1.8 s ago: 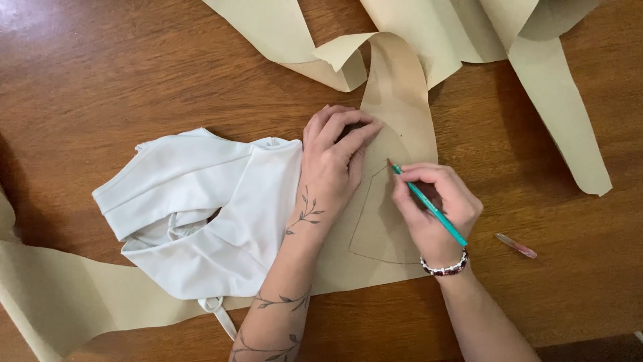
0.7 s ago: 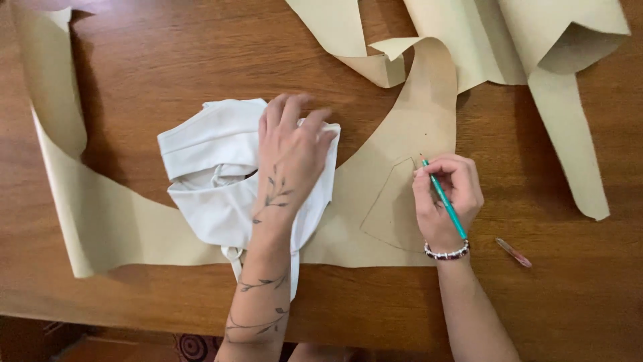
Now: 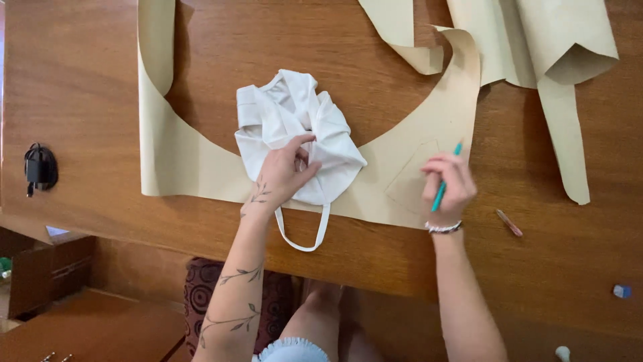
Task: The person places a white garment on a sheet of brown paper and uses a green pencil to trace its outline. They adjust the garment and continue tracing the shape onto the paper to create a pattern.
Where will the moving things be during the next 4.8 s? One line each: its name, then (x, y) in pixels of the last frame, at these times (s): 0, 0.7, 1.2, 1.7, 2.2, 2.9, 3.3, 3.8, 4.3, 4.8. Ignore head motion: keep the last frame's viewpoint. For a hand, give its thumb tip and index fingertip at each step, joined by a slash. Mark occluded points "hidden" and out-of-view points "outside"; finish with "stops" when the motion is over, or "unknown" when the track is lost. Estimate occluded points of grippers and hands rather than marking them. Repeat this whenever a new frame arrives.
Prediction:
white garment: (296, 141) (285, 155) (285, 159) (316, 169) (295, 150) (306, 118) (295, 112) stops
green pencil: (446, 178) (376, 191) (342, 159) (368, 123) (378, 90) (471, 198) (460, 173) (478, 181) (478, 191) (487, 193)
left hand: (317, 167)/(314, 142) (313, 171)/(304, 177) (299, 181)/(279, 188) (297, 159)/(305, 165) (284, 156)/(287, 151) (298, 105)/(290, 75) (446, 125)/(446, 110) (452, 122)/(448, 113) (458, 109)/(453, 96) (451, 118)/(456, 92)
right hand: (435, 165)/(422, 174) (365, 174)/(355, 162) (323, 178)/(328, 174) (331, 123)/(327, 108) (357, 62)/(342, 67) (481, 187)/(474, 184) (472, 169)/(451, 165) (463, 172)/(461, 172) (449, 186)/(447, 187) (446, 182)/(453, 186)

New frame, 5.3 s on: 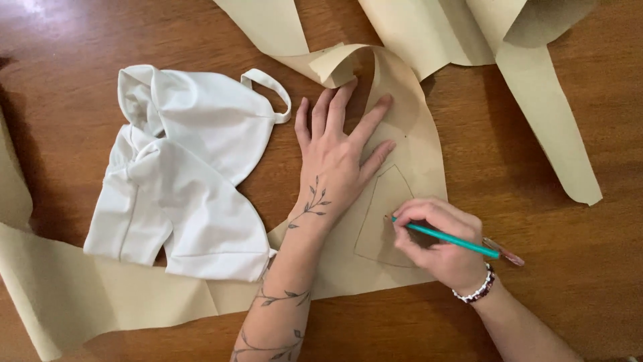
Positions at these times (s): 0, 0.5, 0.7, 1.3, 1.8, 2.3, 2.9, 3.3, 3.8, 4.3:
green pencil: (444, 236) (441, 237) (441, 240) (446, 239) (441, 213) (422, 206) (420, 215) (418, 219) (416, 225) (412, 235)
left hand: (391, 142)/(388, 100) (392, 144)/(387, 101) (392, 144)/(387, 102) (391, 140)/(386, 104) (383, 145)/(383, 105) (367, 141)/(380, 108) stops
right hand: (393, 224)/(397, 227) (392, 219)/(395, 227) (392, 220)/(396, 228) (399, 226)/(403, 229) (395, 201)/(401, 200) (390, 191)/(393, 192) (388, 201)/(390, 204) (385, 204)/(388, 209) (381, 212)/(386, 216) (377, 225)/(381, 228)

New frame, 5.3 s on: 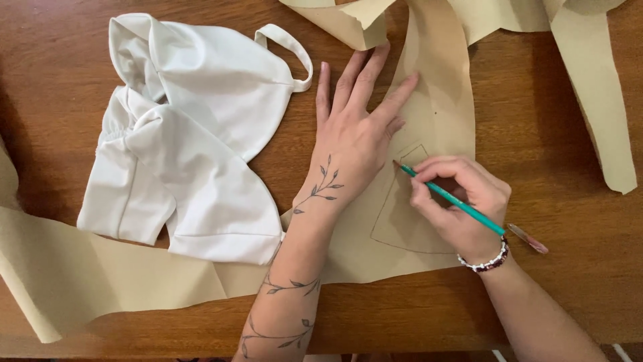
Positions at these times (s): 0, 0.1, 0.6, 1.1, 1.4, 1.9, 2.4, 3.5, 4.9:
green pencil: (449, 197) (449, 201) (447, 209) (437, 233) (433, 238) (432, 239) (424, 250) (504, 140) (511, 180)
right hand: (414, 180)/(418, 184) (413, 183)/(416, 188) (409, 190)/(414, 197) (397, 218)/(403, 222) (394, 227)/(398, 229) (393, 230)/(397, 234) (389, 243)/(392, 246) (453, 140)/(463, 136) (473, 145)/(483, 152)

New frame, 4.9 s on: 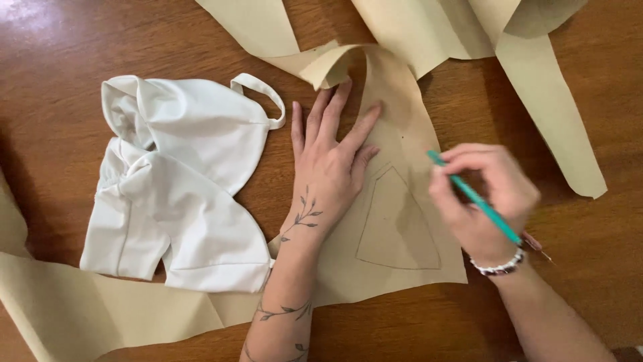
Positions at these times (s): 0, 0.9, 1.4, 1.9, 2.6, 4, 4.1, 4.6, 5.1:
green pencil: (472, 196) (430, 206) (429, 207) (461, 188) (473, 157) (470, 156) (468, 157) (477, 167) (484, 178)
right hand: (435, 166)/(444, 171) (396, 184)/(399, 188) (397, 184)/(399, 187) (417, 168)/(428, 170) (424, 160)/(440, 155) (428, 163)/(431, 166) (427, 164)/(431, 167) (436, 174)/(439, 177) (443, 185)/(447, 190)

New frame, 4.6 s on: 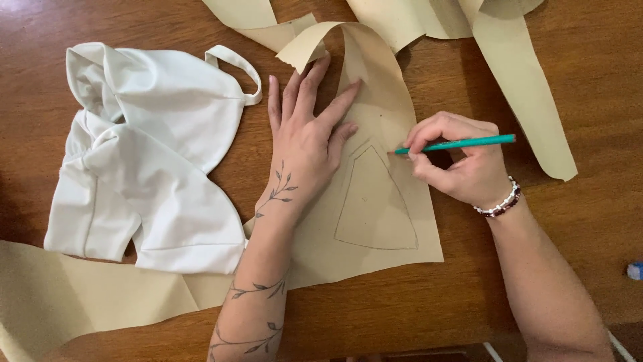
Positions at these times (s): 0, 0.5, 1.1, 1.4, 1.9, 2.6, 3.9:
green pencil: (452, 145) (459, 156) (471, 184) (478, 196) (482, 214) (496, 188) (441, 133)
left hand: (353, 120)/(358, 82) (352, 120)/(358, 82) (352, 119)/(359, 82) (351, 119)/(360, 80) (351, 120)/(360, 80) (357, 120)/(359, 103) (419, 227)/(373, 135)
right hand: (412, 152)/(415, 155) (419, 164)/(423, 168) (431, 187)/(434, 191) (436, 199)/(440, 204) (441, 215)/(445, 218) (451, 188)/(457, 189) (407, 146)/(413, 142)

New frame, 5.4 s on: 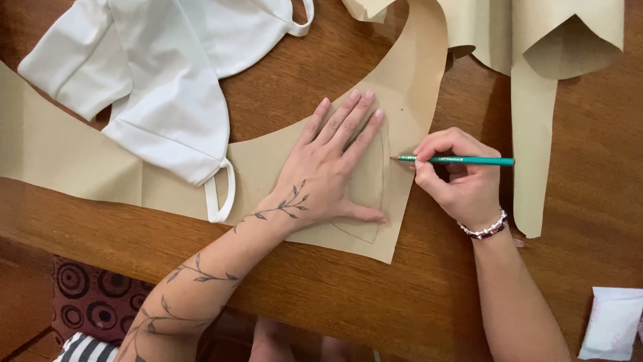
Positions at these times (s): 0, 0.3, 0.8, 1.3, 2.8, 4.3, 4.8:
green pencil: (452, 160) (452, 165) (450, 183) (448, 200) (444, 239) (437, 248) (433, 251)
left hand: (387, 222)/(383, 111) (388, 222)/(383, 112) (386, 223)/(383, 112) (388, 224)/(382, 111) (386, 236)/(381, 112) (390, 211)/(382, 115) (390, 211)/(382, 115)
right hand: (419, 160)/(422, 163) (419, 165)/(420, 169) (419, 183)/(419, 188) (416, 200)/(418, 205) (412, 234)/(411, 239) (406, 245)/(407, 251) (404, 251)/(406, 257)

